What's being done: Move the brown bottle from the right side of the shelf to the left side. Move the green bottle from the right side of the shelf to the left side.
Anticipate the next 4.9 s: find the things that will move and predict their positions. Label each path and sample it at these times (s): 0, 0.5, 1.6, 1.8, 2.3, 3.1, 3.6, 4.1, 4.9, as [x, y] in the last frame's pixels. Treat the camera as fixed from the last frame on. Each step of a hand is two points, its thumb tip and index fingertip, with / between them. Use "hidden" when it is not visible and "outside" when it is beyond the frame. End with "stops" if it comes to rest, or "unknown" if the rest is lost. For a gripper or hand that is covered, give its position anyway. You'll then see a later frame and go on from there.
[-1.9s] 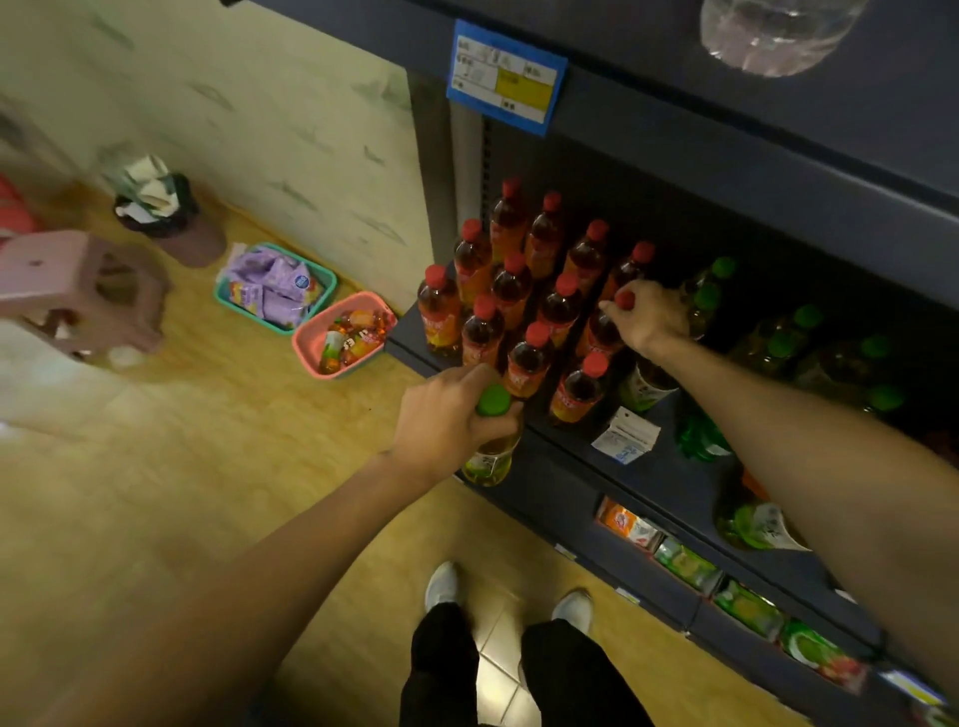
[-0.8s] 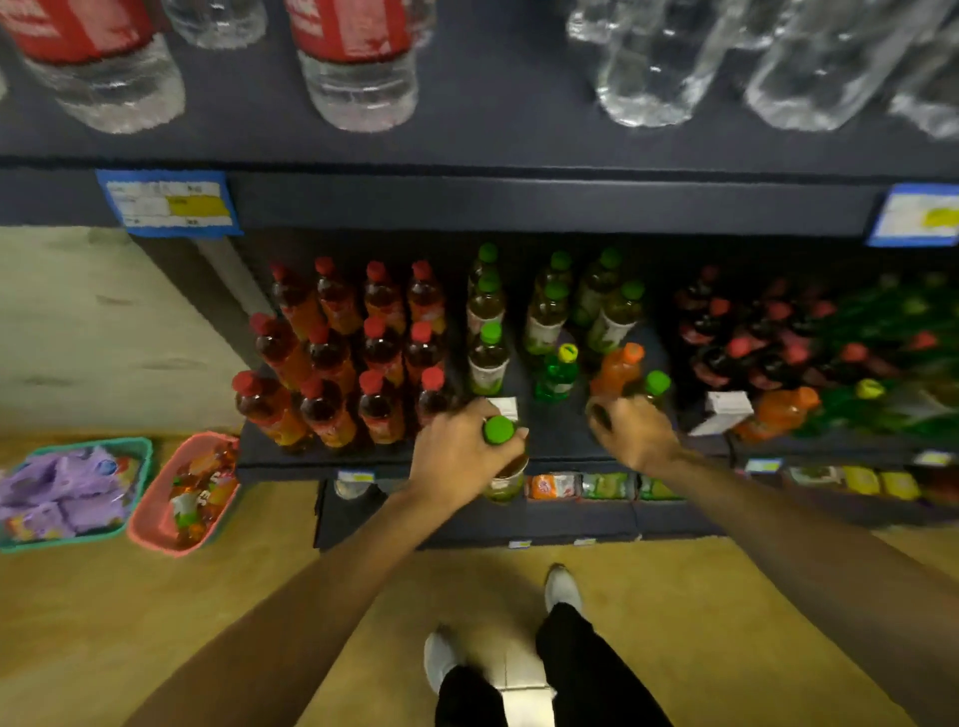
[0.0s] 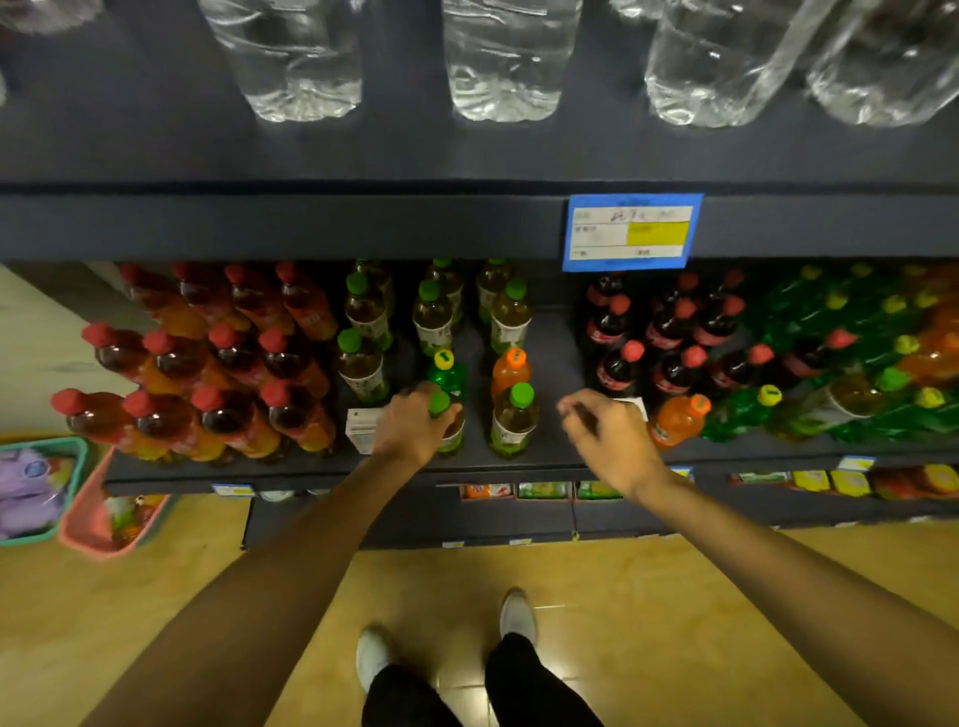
green soda bottle with yellow cap: [445, 375] [445, 375] [446, 365] [442, 372] [474, 340] [517, 402] [726, 497] [928, 576] outside
left hand: [461, 401]/[440, 400] [462, 399]/[439, 391] [456, 408]/[426, 375] [432, 403]/[414, 391] [397, 408]/[400, 397] [383, 426]/[390, 413] [565, 470]/[570, 463] [768, 509]/[771, 503] [873, 401]/[866, 400]
right hand: [565, 413]/[558, 408] [561, 380]/[553, 376] [450, 373]/[435, 348] [442, 370]/[436, 351] [465, 307]/[485, 298] [529, 363]/[537, 347] [735, 472]/[783, 466] outside outside

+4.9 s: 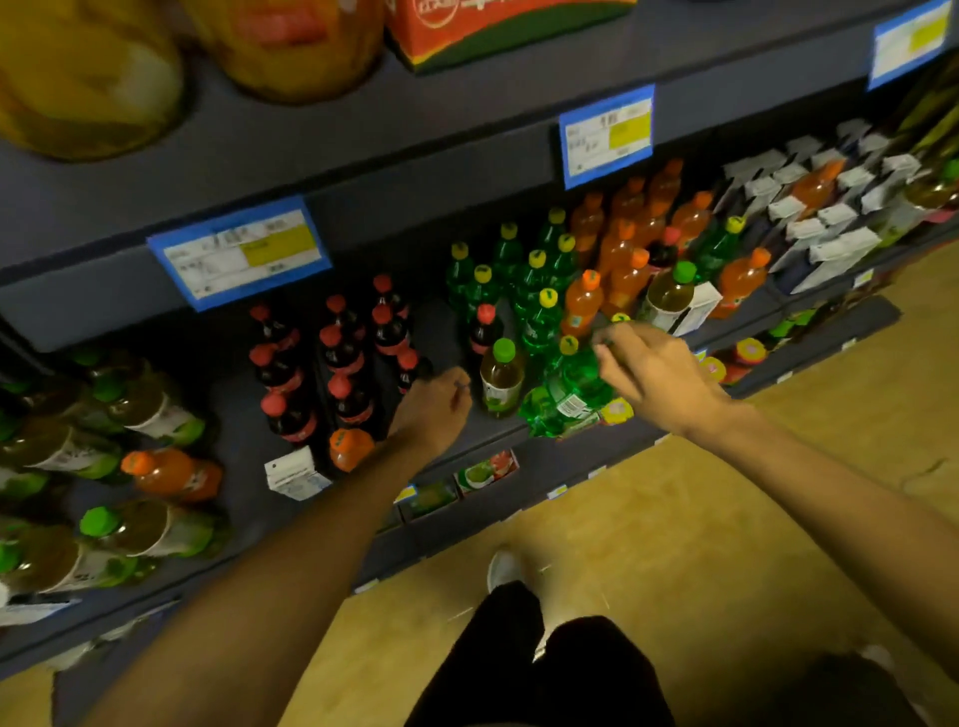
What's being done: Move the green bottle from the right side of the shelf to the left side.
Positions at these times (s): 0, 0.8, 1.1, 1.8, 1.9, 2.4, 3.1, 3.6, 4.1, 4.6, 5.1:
green soda bottle with yellow cap: [569, 393] [647, 305] [673, 319] [571, 346] [552, 359] [520, 372] [519, 379] [537, 389] hidden hidden hidden
green-capped tea bottle: [502, 378] [502, 378] [516, 380] [531, 501] [529, 512] [524, 513] [501, 524] [468, 557] outside outside outside
left hand: [462, 389]/[465, 387] [514, 351]/[487, 333] [535, 362]/[511, 351] [541, 458]/[508, 452] [541, 475]/[508, 469] [529, 488]/[497, 480] [504, 503]/[474, 497] [457, 533]/[431, 541] outside outside outside
right hand: [597, 346]/[602, 343] [642, 253]/[642, 258] [689, 260]/[683, 273] [532, 318]/[558, 309] [517, 342]/[547, 325] [501, 347]/[527, 352] [507, 357]/[522, 355] [479, 355]/[481, 348] [215, 640]/[207, 619] outside outside

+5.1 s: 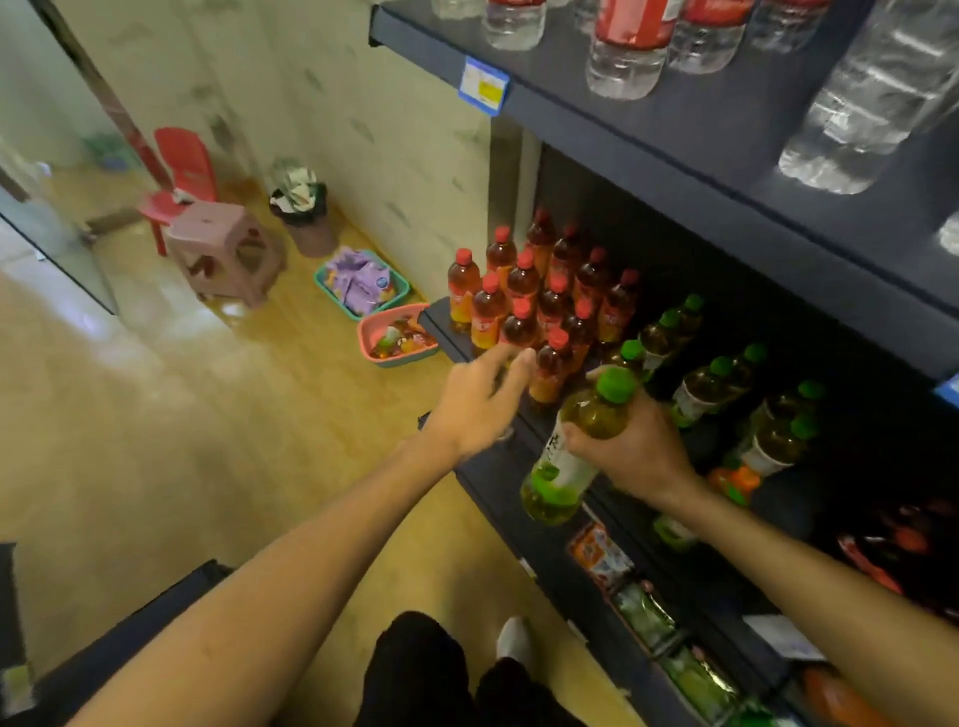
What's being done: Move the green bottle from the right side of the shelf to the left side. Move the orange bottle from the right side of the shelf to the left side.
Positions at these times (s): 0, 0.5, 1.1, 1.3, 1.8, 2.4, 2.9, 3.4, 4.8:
green-capped tea bottle: [577, 447] [615, 381] [730, 366] [728, 369] [699, 403] [671, 422] stops
orange soda bottle: [734, 481] [734, 481] [734, 481] [734, 481] [734, 481] [734, 481] [734, 481] [734, 481] [788, 494]
left hand: [531, 353]/[532, 370] [541, 293]/[532, 319] [593, 357]/[590, 375] [594, 371]/[587, 387] [591, 372]/[586, 391] [548, 378]/[548, 396] [545, 381]/[547, 395] [606, 401]/[609, 416] [617, 385]/[618, 403]
right hand: [559, 431]/[580, 396] [638, 317]/[646, 324] [737, 324]/[770, 332] [732, 334]/[773, 327] [699, 387]/[721, 371] [676, 420]/[686, 399] [702, 397]/[711, 378] [783, 493]/[798, 490] [810, 476]/[847, 473]

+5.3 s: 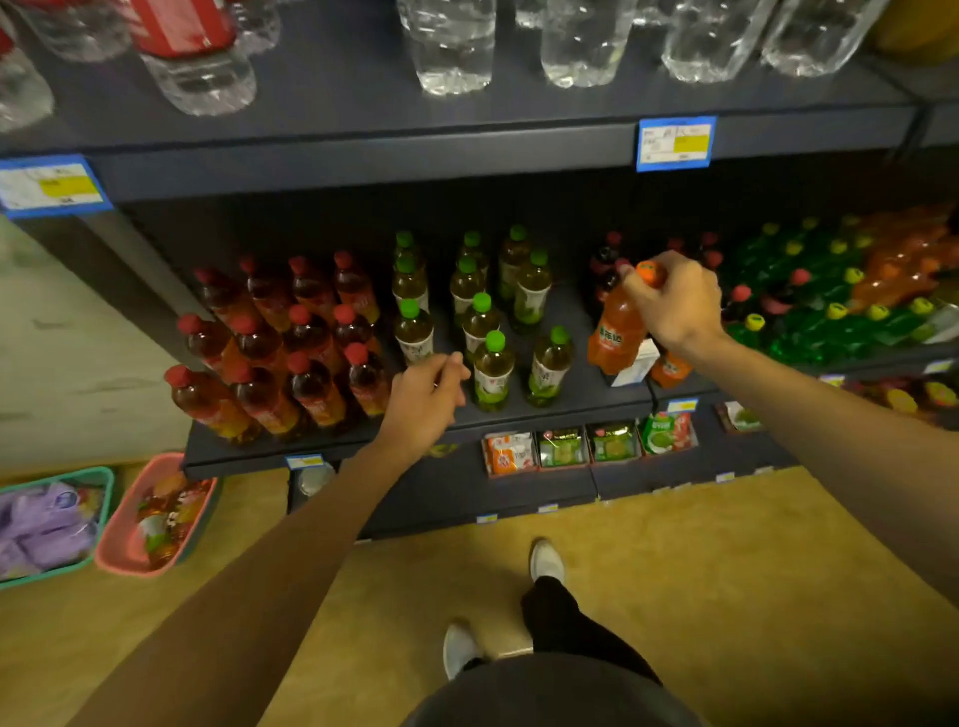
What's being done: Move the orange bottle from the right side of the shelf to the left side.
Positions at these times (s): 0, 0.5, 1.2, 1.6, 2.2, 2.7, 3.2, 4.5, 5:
orange soda bottle: [622, 322] [745, 416] outside outside outside outside outside outside outside
red-capped cola bottle: hidden hidden hidden [938, 273] [938, 273] [938, 273] [938, 273] outside outside
left hand: [453, 355]/[467, 377] [610, 382]/[618, 409] [892, 393]/[868, 423] outside outside outside outside outside outside
right hand: [624, 265]/[641, 279] [776, 355]/[797, 395] outside outside outside outside outside outside outside

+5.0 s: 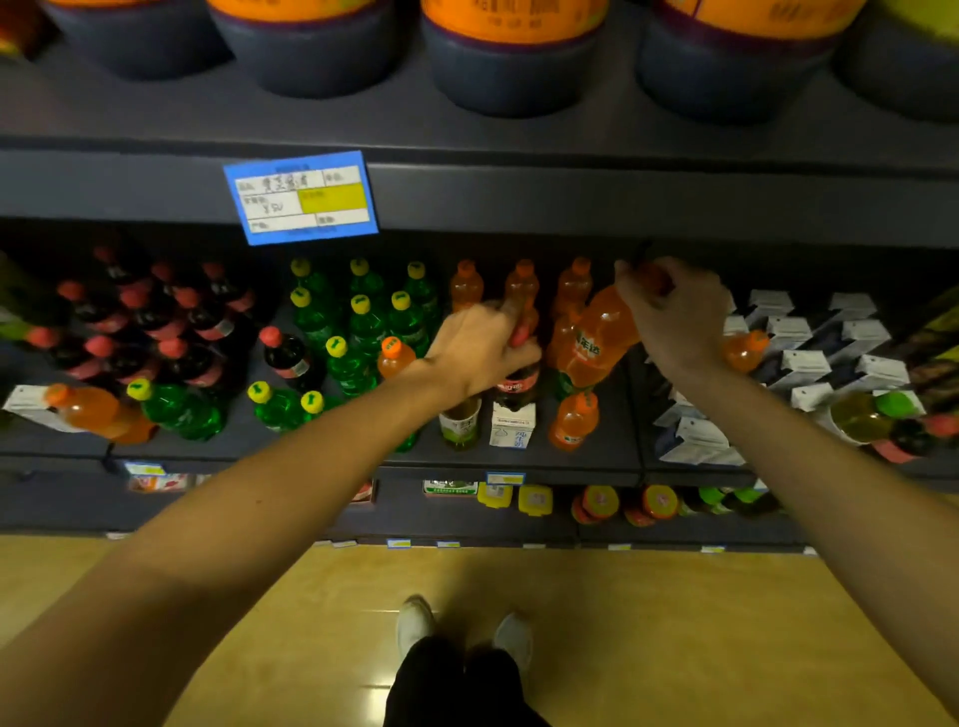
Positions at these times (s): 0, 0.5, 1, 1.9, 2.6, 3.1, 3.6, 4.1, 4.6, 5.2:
orange soda bottle: [602, 333] [552, 347] [519, 367] stops
red-capped cola bottle: [517, 375] [506, 418] [464, 469] [419, 497] [98, 618] outside outside outside outside [80, 416]
orange soda bottle: [99, 414] [99, 414] [99, 414] [99, 414] [99, 414] [99, 414] [99, 414] [97, 420] [57, 415] [94, 423]
left hand: [538, 338]/[520, 317] [525, 388]/[496, 375] [481, 455]/[462, 428] [432, 478]/[415, 463] [45, 610]/outside outside outside outside outside [34, 406]/[33, 403]
right hand: [619, 263]/[629, 279] [547, 302]/[560, 302] [511, 356]/[521, 335] [524, 344]/[536, 327] [255, 379]/[260, 385] [19, 379]/[37, 380] [28, 392]/[50, 372] [41, 411]/[59, 398] outside/[29, 372] [5, 420]/[38, 391]

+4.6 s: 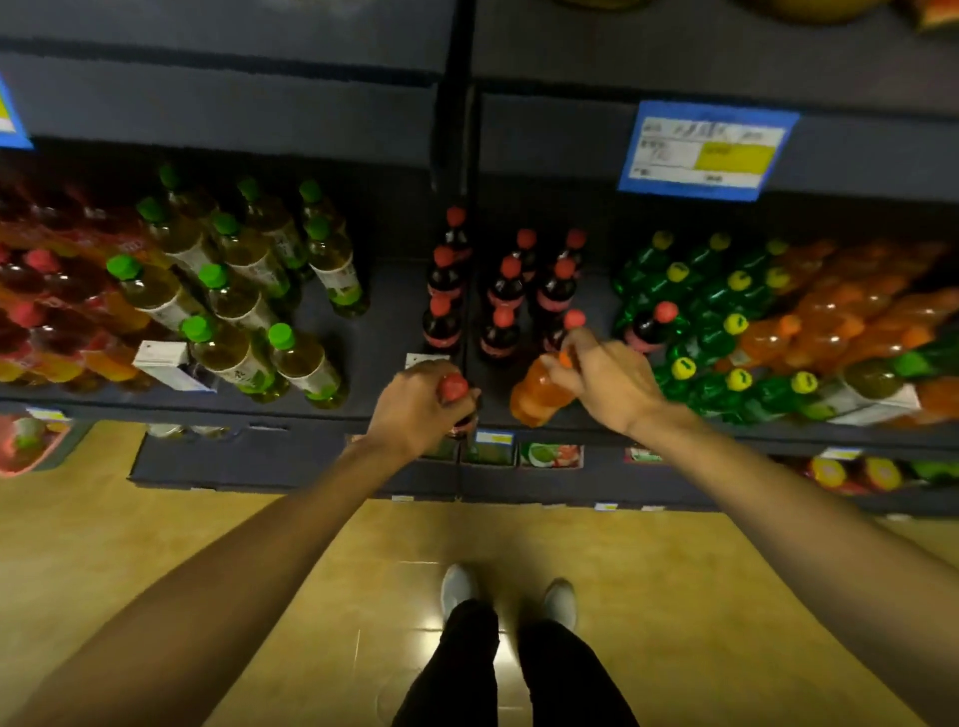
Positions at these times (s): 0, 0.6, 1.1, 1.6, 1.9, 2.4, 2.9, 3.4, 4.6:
red-capped cola bottle: [457, 405] [493, 388] [494, 381] [497, 380] stops
orange soda bottle: [542, 390] [610, 400] [621, 394] [667, 431] [717, 437] [921, 485] [888, 438] [935, 431] outside
green-capped tea bottle: [866, 390] [866, 390] [866, 390] [866, 390] [866, 390] [866, 390] [866, 390] [866, 390] [879, 413]
left hand: [473, 394]/[454, 400] [512, 380]/[493, 376] [515, 370]/[496, 361] [505, 375]/[487, 360] [545, 394]/[525, 385] [712, 412]/[691, 407] [708, 331]/[689, 323] [783, 330]/[766, 332] [929, 415]/[917, 397]
right hand: [544, 356]/[571, 349] [614, 399]/[625, 371] [633, 391]/[645, 364] [681, 419]/[688, 399] [738, 428]/[751, 409] [952, 456]/outside [934, 403]/[932, 408] outside outside

